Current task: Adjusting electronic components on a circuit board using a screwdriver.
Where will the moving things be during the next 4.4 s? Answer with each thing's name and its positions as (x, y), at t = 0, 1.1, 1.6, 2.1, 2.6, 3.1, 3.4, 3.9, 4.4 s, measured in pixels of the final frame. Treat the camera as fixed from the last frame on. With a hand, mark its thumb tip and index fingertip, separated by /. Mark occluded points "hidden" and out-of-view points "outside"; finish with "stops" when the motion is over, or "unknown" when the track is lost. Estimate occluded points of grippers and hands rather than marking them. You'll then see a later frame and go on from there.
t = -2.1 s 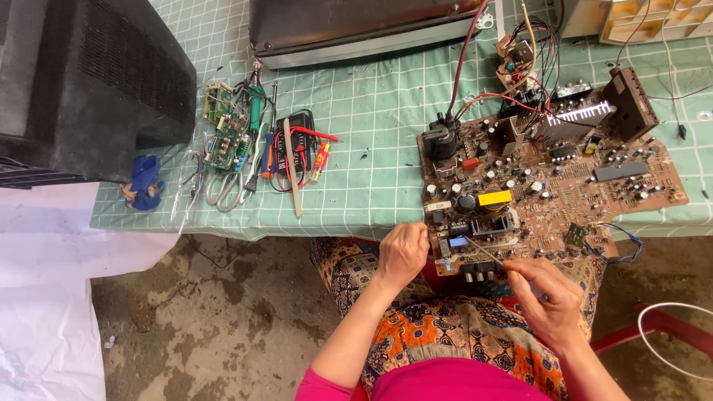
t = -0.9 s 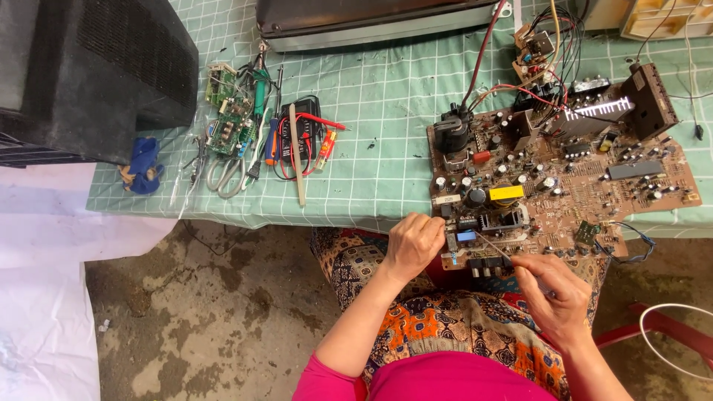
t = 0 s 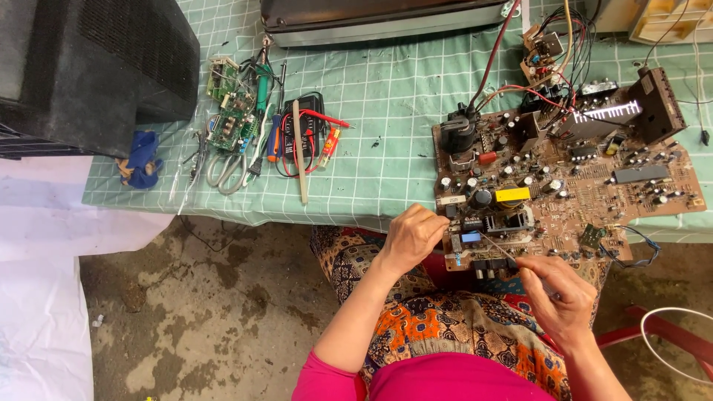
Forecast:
thin screwdriver with red and clear handle: (520, 265) (558, 290) (614, 376) (607, 388) (619, 392) (619, 385) (615, 380) (628, 373) (651, 380)
left hand: (446, 220)/(448, 223) (440, 219)/(442, 218) (446, 221)/(446, 218) (423, 212)/(425, 219) (449, 226)/(451, 221) (451, 226)/(454, 225) (449, 225)/(450, 223) (448, 225)/(447, 228) (385, 207)/(391, 216)
right hand: (524, 271)/(520, 261) (580, 288)/(564, 288) (549, 349)/(556, 344) (558, 369)/(563, 366) (558, 364)/(568, 363) (562, 354)/(568, 362) (556, 363)/(566, 361) (556, 347)/(580, 351) (597, 336)/(607, 336)

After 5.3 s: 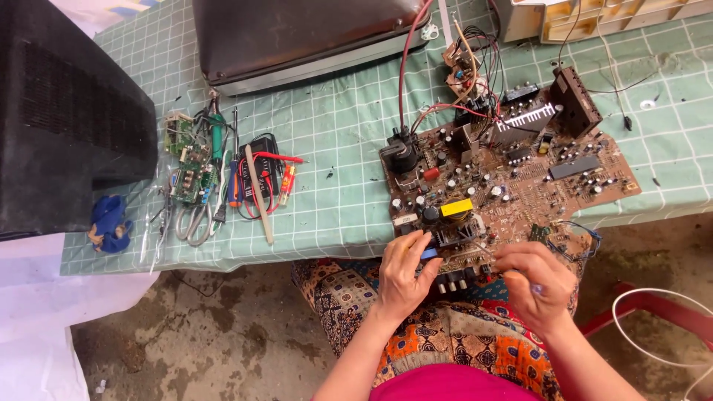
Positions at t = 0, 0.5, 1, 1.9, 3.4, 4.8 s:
thin screwdriver with red and clear handle: (504, 265) (474, 249) (470, 252) (525, 270) (528, 264) (486, 262)
left hand: (440, 257)/(428, 232) (433, 250)/(431, 233) (437, 253)/(432, 234) (452, 231)/(438, 241) (451, 262)/(450, 256) (409, 262)/(399, 247)
right hand: (504, 270)/(497, 267) (470, 246)/(472, 251) (460, 256)/(461, 253) (535, 292)/(530, 285) (532, 272)/(530, 266) (492, 255)/(481, 261)

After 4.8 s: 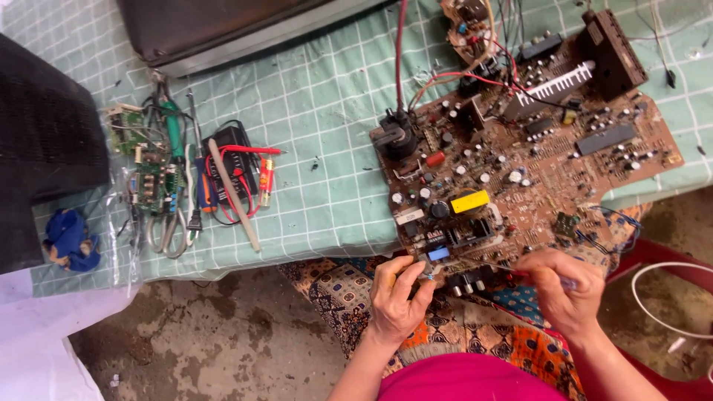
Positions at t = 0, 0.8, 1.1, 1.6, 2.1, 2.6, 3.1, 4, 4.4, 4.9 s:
thin screwdriver with red and clear handle: (524, 274) (494, 294) (497, 296) (507, 300) (511, 300) (516, 303) (524, 303) (569, 257) (564, 207) (536, 203)
left hand: (434, 278)/(422, 261) (419, 244)/(425, 239) (421, 247)/(421, 247) (418, 240)/(411, 259) (420, 241)/(417, 251) (414, 243)/(406, 259) (387, 240)/(391, 243) (394, 221)/(386, 207) (418, 217)/(403, 191) (410, 217)/(399, 191)
right hand: (531, 267)/(517, 271) (500, 303)/(496, 296) (503, 305)/(499, 299) (511, 304)/(507, 299) (513, 303)/(509, 297) (519, 306)/(515, 300) (535, 308)/(526, 302) (550, 249)/(556, 236) (545, 205)/(550, 192) (514, 201)/(521, 193)

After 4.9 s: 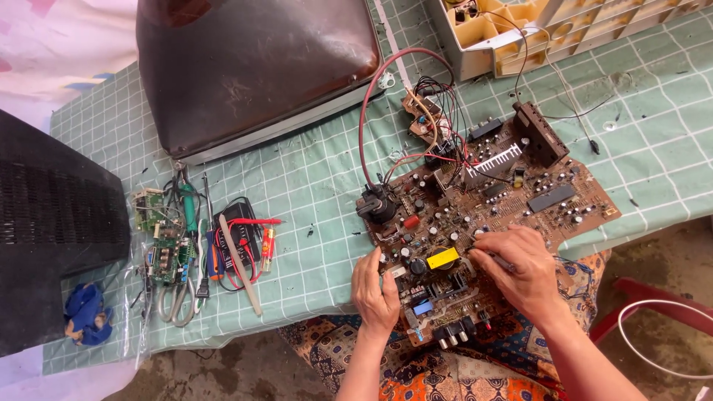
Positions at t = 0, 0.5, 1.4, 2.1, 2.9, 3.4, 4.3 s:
thin screwdriver with red and clear handle: (486, 254) (486, 230) (544, 227) (523, 212) (512, 231) stops
right hand: (474, 254)/(478, 246) (478, 237)/(479, 229) (542, 234)/(542, 217) (506, 249)/(519, 217) (466, 208)/(480, 213) (469, 208)/(476, 210) (472, 212)/(480, 215)

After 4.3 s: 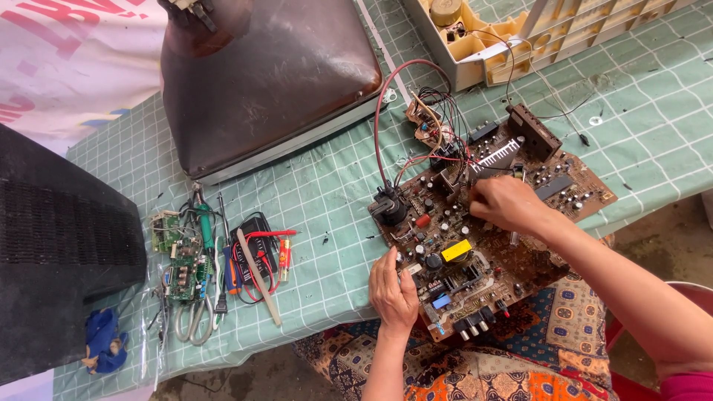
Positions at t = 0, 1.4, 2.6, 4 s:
right hand: (476, 205)/(484, 208) (417, 186)/(429, 196) stops

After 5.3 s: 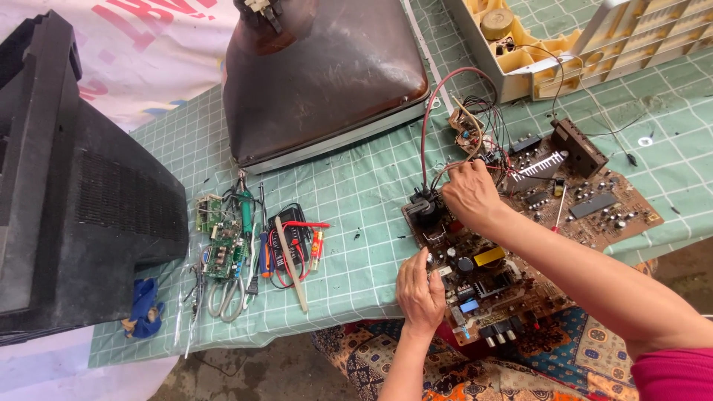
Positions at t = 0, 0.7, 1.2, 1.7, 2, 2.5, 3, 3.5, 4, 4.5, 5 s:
right hand: (455, 194)/(462, 195) (457, 187)/(462, 187) (461, 198)/(468, 198) (453, 198)/(460, 199) (455, 196)/(462, 200) (457, 198)/(456, 194) (451, 199)/(455, 194) (466, 177)/(469, 181) (458, 191)/(464, 198) (457, 185)/(462, 193) (449, 185)/(457, 191)

